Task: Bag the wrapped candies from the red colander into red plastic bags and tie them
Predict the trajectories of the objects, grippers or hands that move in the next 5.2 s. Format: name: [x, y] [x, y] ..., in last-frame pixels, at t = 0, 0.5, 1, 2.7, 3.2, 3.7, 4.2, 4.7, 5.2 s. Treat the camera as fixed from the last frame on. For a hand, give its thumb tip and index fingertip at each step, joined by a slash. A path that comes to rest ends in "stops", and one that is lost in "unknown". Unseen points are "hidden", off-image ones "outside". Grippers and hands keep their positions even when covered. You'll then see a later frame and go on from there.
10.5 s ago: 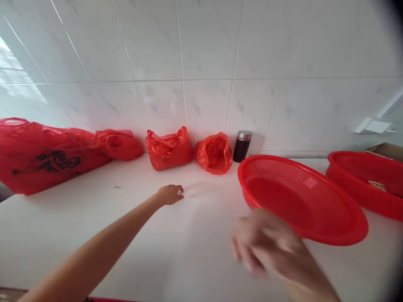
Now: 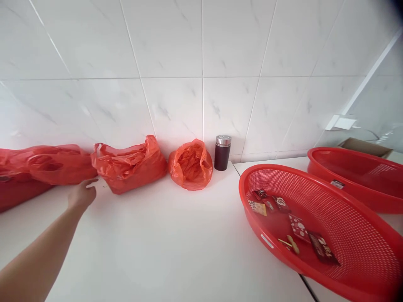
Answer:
red plastic bag: hidden hidden hidden [184, 257] [179, 261] [205, 253] [207, 245] [202, 241] [203, 239]
yellow and white candy packet: [258, 207] [258, 207] [258, 207] [258, 207] [258, 207] [256, 192] [253, 175] [204, 232] [204, 232]
small red candy packet with white emblem: [280, 203] [280, 203] [280, 203] [280, 203] [280, 203] [280, 203] [280, 203] [271, 202] [263, 201]
left hand: [100, 182]/[96, 180] [167, 164]/[170, 160] [180, 170]/[188, 161] [154, 235]/[171, 218] [150, 235]/[165, 215] [175, 229]/[186, 214] [175, 231]/[183, 214] stops

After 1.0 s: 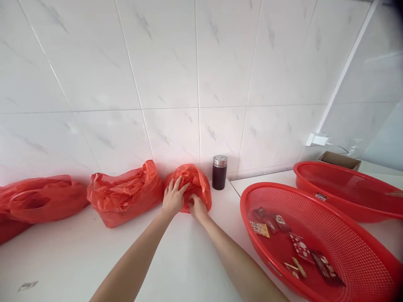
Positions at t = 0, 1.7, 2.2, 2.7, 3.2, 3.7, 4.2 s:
red plastic bag: hidden outside outside [219, 294] [218, 283] [213, 279] [214, 276]
yellow and white candy packet: [259, 228] [259, 228] [259, 228] [257, 214] [253, 198] [215, 268] [215, 268]
small red candy packet with white emblem: [280, 221] [280, 221] [280, 221] [280, 221] [280, 221] [272, 222] [265, 222]
left hand: [180, 195]/[188, 184] [160, 278]/[178, 254] [161, 281]/[173, 253] [186, 270]/[194, 248] [185, 271]/[190, 247] [184, 276]/[185, 243] [185, 273]/[187, 245]

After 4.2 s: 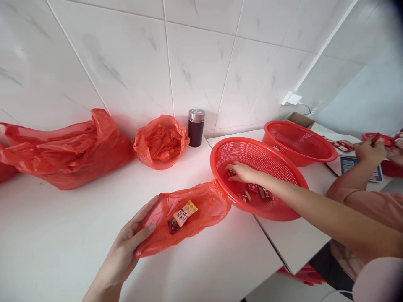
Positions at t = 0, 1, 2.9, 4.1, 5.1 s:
red plastic bag: [184, 216] [183, 216] [180, 216] [185, 220] [178, 210]
small red candy packet with white emblem: [232, 172] [175, 215] hidden hidden hidden
red candy packet with white dots: [253, 186] [250, 182] [169, 216] [169, 216] hidden
red and gold candy packet: [245, 196] [245, 196] [241, 178] hidden hidden
left hand: [155, 220]/[158, 198] [155, 221]/[155, 197] [149, 218]/[148, 196] [134, 215]/[134, 210] [97, 233]/[100, 206]
right hand: [231, 177]/[228, 174] [246, 189]/[245, 170] [242, 160]/[242, 163] [208, 177]/[199, 170] [209, 126]/[208, 121]

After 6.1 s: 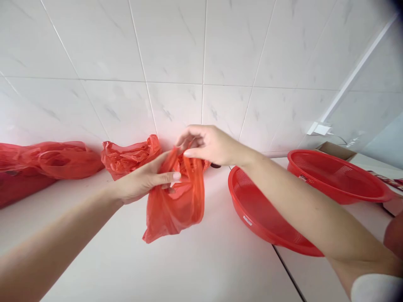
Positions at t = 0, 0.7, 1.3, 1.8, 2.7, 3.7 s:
red plastic bag: [176, 201] [165, 209] [169, 237] [173, 224] [179, 224] [170, 220]
right hand: [187, 152]/[178, 147] [184, 183]/[179, 182] [180, 200]/[184, 206] [187, 201]/[194, 201] [185, 209]/[189, 203] [195, 203]/[201, 213]

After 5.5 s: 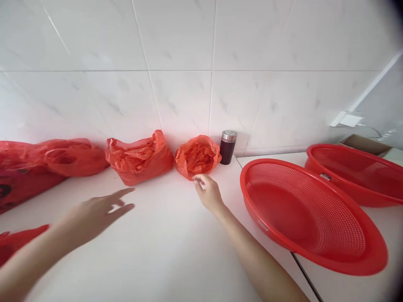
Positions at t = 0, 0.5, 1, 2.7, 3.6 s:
red plastic bag: hidden hidden hidden [196, 207] [185, 227]
right hand: [196, 183]/[192, 182] [339, 193]/[335, 187] [217, 221]/[212, 217] [219, 203]/[213, 212] [222, 243]/[206, 225]

